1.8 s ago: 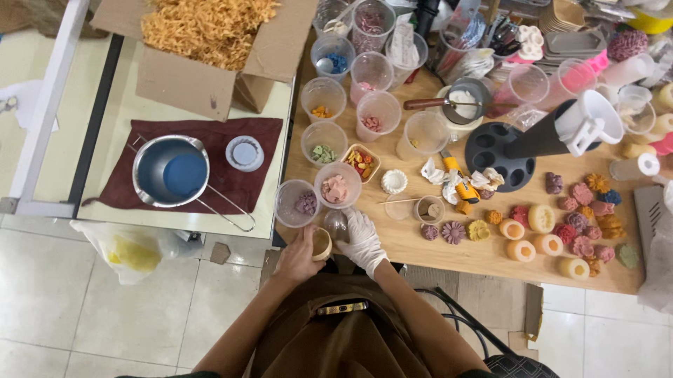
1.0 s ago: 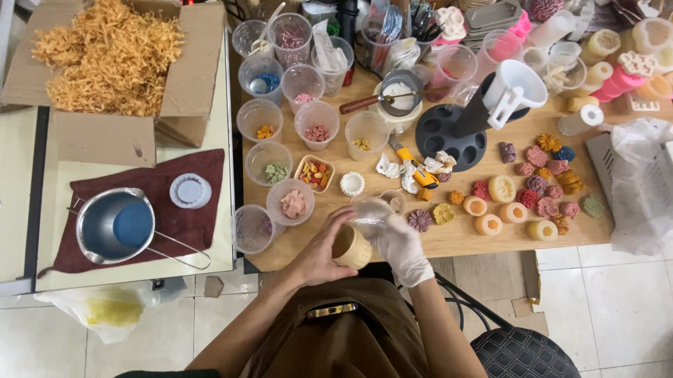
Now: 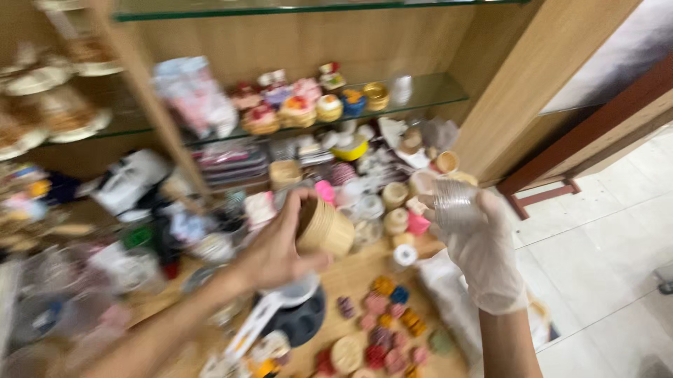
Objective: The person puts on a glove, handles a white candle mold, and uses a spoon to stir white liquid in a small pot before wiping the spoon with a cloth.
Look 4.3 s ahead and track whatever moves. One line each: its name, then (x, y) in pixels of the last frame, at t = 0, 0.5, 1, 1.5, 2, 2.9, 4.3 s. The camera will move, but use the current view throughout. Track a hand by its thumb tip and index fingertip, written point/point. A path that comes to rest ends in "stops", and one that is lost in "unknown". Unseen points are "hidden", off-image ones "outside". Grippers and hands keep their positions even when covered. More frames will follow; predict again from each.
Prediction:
stack of tan paper cups: (325, 228) (430, 86) (434, 79) (449, 85) (449, 85) hidden hidden
stack of clear plastic lids: (454, 206) (467, 93) (452, 79) (468, 87) (468, 87) hidden hidden
black stand with white funnel pitcher: (286, 308) (286, 308) (286, 308) (286, 308) (286, 308) (305, 296) (373, 246)
left hand: (329, 260)/(314, 197) (423, 111)/(420, 74) (425, 99)/(426, 60) (402, 146)/(399, 119) (214, 330)/(219, 308) (316, 310)/(292, 278) (272, 331)/(270, 326)
right hand: (483, 194)/(447, 183) (478, 77)/(467, 88) (462, 67)/(464, 81) (460, 141)/(446, 143) (341, 318)/(340, 312) (346, 298)/(364, 267) (328, 312)/(328, 297)

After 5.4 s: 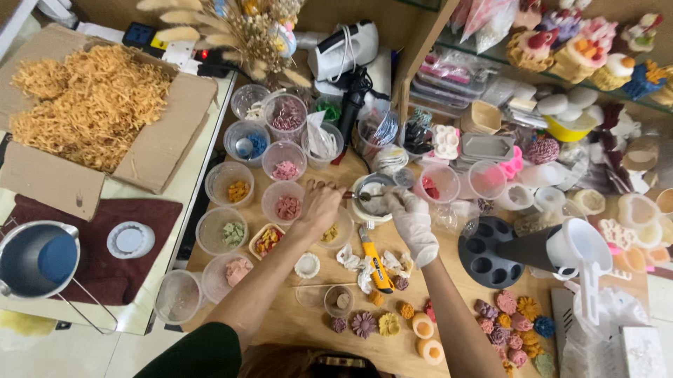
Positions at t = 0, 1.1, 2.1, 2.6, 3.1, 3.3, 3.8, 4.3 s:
clear cup with yellow wax pieces: (334, 228) (333, 221) (332, 147) (324, 170) (325, 178) (323, 176) (330, 176) (330, 176)
long metal spoon: (375, 195) (396, 189) (398, 192) (396, 188) (398, 182) (397, 183) (394, 177) (394, 184)
left hand: (332, 200)/(342, 189) (351, 241)/(322, 195) (340, 179)/(324, 116) (333, 200)/(325, 146) (336, 202)/(321, 155) (335, 199)/(319, 154) (350, 211)/(335, 191) (339, 212)/(337, 208)
right hand: (387, 196)/(384, 190) (421, 199)/(415, 193) (417, 198)/(412, 191) (415, 196)/(411, 192) (407, 188)/(407, 184) (405, 188)/(405, 185) (401, 182)/(401, 178) (406, 188)/(402, 187)

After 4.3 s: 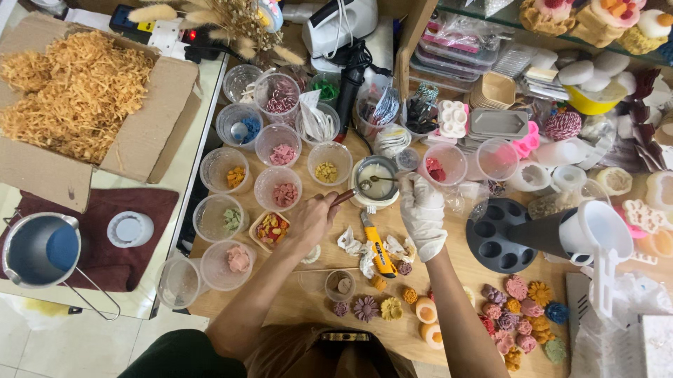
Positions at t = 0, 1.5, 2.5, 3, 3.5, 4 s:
long metal spoon: (386, 178) (399, 202) (395, 184) (395, 172) stops
left hand: (336, 205)/(334, 200) (323, 250)/(325, 224) (305, 272)/(308, 282) (299, 270)/(300, 280) stops
right hand: (404, 180)/(401, 178) (424, 211)/(419, 204) (400, 187)/(396, 175) (415, 161)/(415, 166) (429, 167)/(423, 170) (422, 180)/(416, 179)

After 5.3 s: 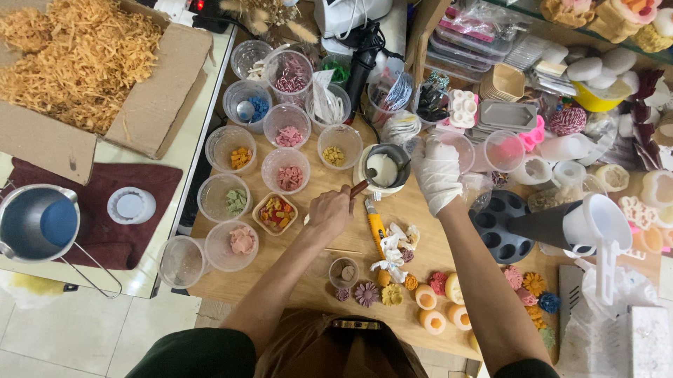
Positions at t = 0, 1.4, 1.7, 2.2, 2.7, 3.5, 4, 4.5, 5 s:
long metal spoon: (406, 162) (389, 176) (401, 174) (398, 173) (396, 172) (399, 172) (403, 163) (395, 157) (400, 156)
left hand: (352, 200)/(344, 196) (351, 202)/(344, 197) (353, 203)/(342, 191) (353, 194)/(351, 185) stops
right hand: (421, 142)/(425, 149) (386, 149)/(385, 148) (422, 146)/(428, 159) (422, 132)/(424, 140) (404, 128)/(407, 132) (391, 142)/(387, 149) (420, 136)/(425, 142) (402, 132)/(403, 135) (418, 142)/(422, 152)

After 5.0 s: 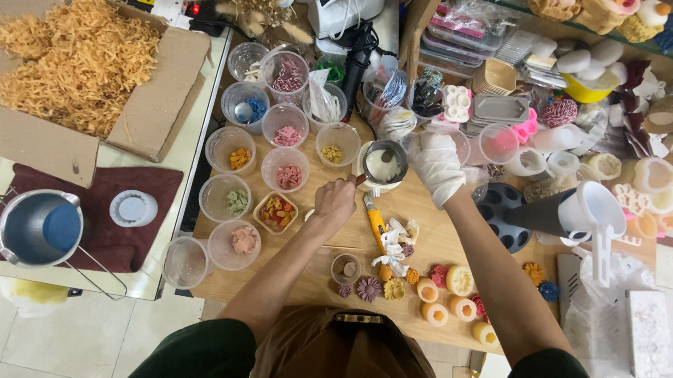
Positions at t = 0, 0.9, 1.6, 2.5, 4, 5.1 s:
long metal spoon: (396, 151) (390, 156) (388, 154) (387, 154) (386, 158) (383, 168)
left hand: (349, 196)/(351, 185) (348, 198)/(351, 184) (348, 195)/(351, 185) (347, 196)/(349, 184) (345, 195)/(348, 185) (322, 228)/(320, 218)
right hand: (414, 136)/(418, 146) (409, 136)/(411, 144) (398, 129)/(397, 132) (411, 123)/(413, 127) (411, 143)/(404, 150) (400, 157)/(404, 156)

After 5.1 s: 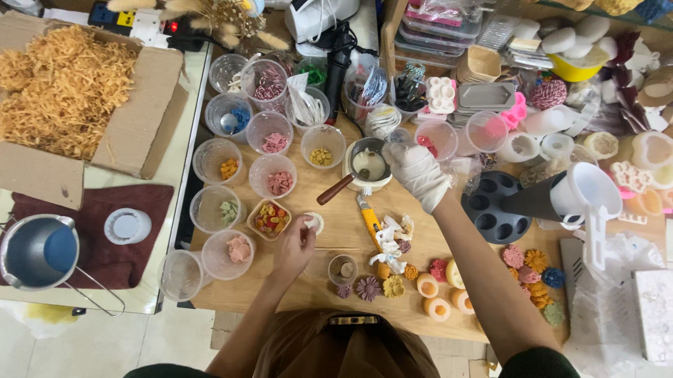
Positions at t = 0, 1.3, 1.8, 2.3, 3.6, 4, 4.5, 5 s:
left hand: (314, 228)/(312, 219) (338, 191)/(335, 187) stops
right hand: (386, 151)/(389, 150) (387, 151)/(393, 153) (403, 166)/(402, 160) (401, 144)/(406, 151) (399, 161)/(401, 158) (383, 145)/(388, 138) (375, 143)/(378, 143) (380, 164)/(383, 167)

